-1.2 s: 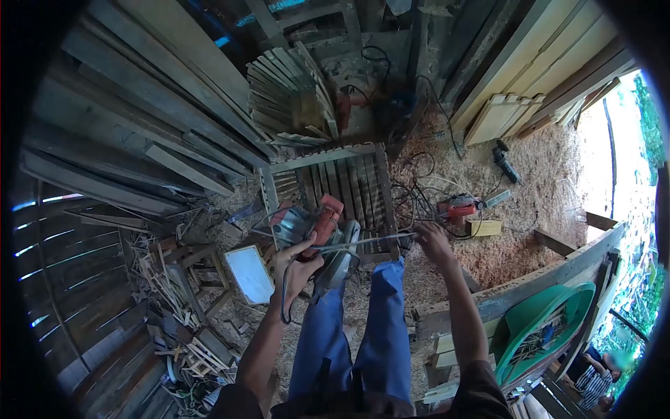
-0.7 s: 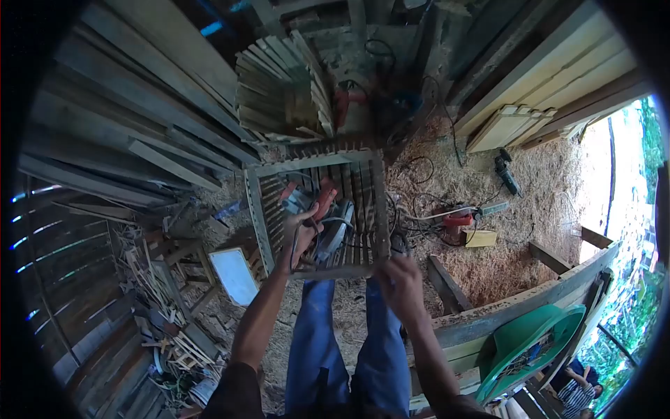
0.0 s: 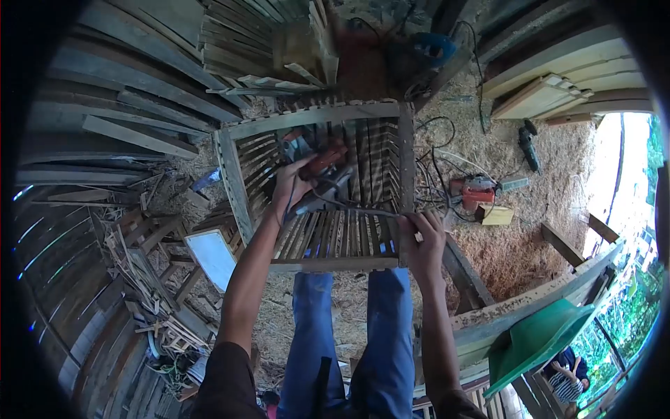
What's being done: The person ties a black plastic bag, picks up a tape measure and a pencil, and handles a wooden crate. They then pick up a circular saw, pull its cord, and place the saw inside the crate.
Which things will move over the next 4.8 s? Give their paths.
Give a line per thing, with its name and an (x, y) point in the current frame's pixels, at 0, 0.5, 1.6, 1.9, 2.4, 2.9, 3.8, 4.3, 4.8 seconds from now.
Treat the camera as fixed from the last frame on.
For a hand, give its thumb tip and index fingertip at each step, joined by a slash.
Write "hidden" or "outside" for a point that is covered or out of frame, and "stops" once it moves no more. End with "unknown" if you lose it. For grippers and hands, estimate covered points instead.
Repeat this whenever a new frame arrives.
red and silver circular saw: (317, 171) (313, 177) (313, 177) (313, 177) (313, 177) (313, 177) (313, 177) (283, 180) (261, 181)
square slatted wooden crate: (319, 189) (319, 189) (319, 189) (319, 189) (319, 189) (319, 189) (325, 191) (310, 186) (299, 183)
black power cord: (361, 209) (350, 214) (466, 318) (469, 352) (452, 325) (453, 293) (425, 312) (420, 339) (388, 320)
left hand: (317, 177)/(319, 158) (287, 189)/(287, 150) (457, 347)/(442, 337) (443, 378)/(432, 369) (430, 347)/(426, 328) (454, 296)/(442, 293) (410, 243)/(393, 230) (359, 243)/(340, 231) (323, 245)/(308, 228)
right hand: (405, 219)/(406, 218) (394, 234)/(396, 231) (484, 312)/(479, 309) (485, 347)/(483, 342) (472, 323)/(472, 316) (466, 297)/(467, 289) (454, 250)/(447, 249) (472, 286)/(463, 285) (431, 250)/(424, 253)

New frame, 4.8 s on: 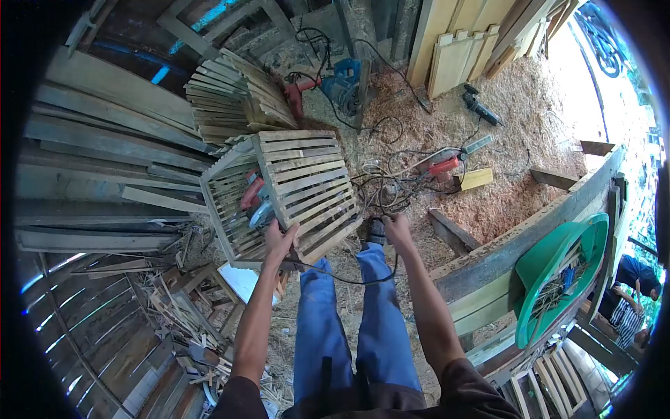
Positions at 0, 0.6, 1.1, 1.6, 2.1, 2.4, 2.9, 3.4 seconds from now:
red and silver circular saw: (258, 202) (254, 201) (274, 179) (262, 184) (274, 187) (282, 186) (276, 182) (276, 182)
square slatted wooden crate: (283, 197) (284, 196) (294, 185) (290, 185) (293, 192) (294, 192) (290, 197) (290, 197)
black power cord: (377, 281) (403, 262) (398, 309) (451, 301) (447, 286) (519, 293) (463, 238) hidden
left hand: (298, 224)/(288, 218) (295, 220)/(285, 214) (328, 191)/(317, 191) (309, 201)/(301, 197) (331, 210)/(321, 206) (347, 206)/(334, 200) (382, 319)/(393, 260) unknown
right hand: (390, 213)/(388, 218) (461, 210)/(452, 214) (404, 264)/(402, 263) (507, 247)/(504, 233) (505, 221)/(500, 213) (611, 243)/(600, 218) (432, 296)/(439, 262) unknown

